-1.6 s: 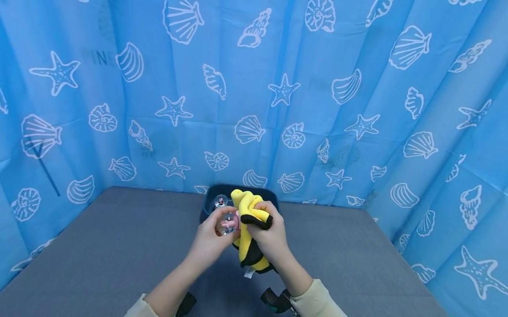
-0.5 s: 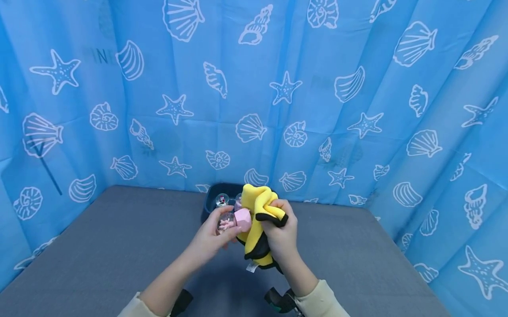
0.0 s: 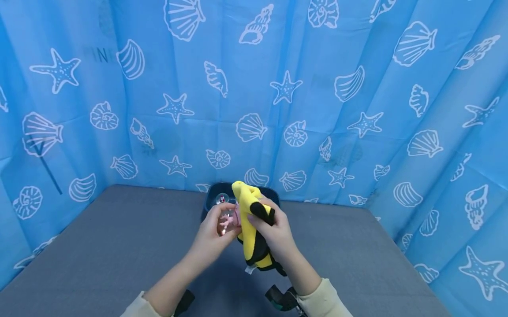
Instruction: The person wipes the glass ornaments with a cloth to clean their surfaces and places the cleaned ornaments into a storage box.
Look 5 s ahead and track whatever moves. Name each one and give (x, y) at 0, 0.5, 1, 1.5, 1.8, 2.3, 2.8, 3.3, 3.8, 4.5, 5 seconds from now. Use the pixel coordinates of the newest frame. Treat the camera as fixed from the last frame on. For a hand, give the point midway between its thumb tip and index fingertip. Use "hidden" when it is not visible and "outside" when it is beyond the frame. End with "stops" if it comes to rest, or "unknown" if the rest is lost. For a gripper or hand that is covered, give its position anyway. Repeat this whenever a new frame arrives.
left hand: (244, 218) (243, 219) (240, 216) (240, 216) (240, 218) (242, 225) (240, 225) (238, 227) (237, 227) (239, 230) (244, 230)
right hand: (254, 209) (249, 214) (259, 212) (265, 207) (260, 204) (251, 215) (262, 213) (266, 208) (244, 223) (259, 209) (255, 214)

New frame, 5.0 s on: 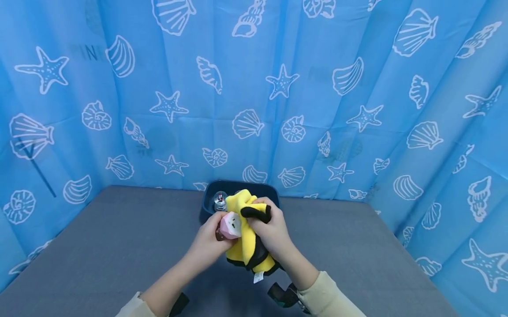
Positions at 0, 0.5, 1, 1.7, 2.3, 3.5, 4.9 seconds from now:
glass snow globe with pink base: (229, 226) (226, 227) (229, 226) (226, 221) (229, 220) (232, 220) (252, 199)
yellow cloth with black trim: (251, 232) (248, 232) (251, 234) (246, 237) (243, 237) (245, 234) (300, 234)
left hand: (241, 229) (241, 229) (237, 229) (234, 217) (234, 217) (236, 209) (257, 194)
right hand: (252, 212) (249, 216) (256, 211) (254, 214) (253, 213) (256, 209) (311, 212)

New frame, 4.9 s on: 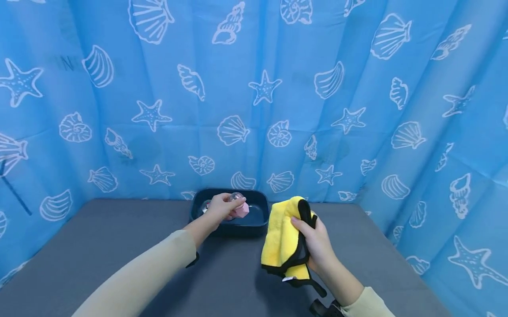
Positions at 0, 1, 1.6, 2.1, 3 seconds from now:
glass snow globe with pink base: (239, 206) (252, 209) stops
yellow cloth with black trim: (287, 240) (304, 248) (301, 249) (300, 245) (268, 267)
left hand: (245, 200) (260, 204) (253, 203) (235, 203) (200, 222)
right hand: (298, 217) (315, 225) (310, 226) (304, 224) (279, 241)

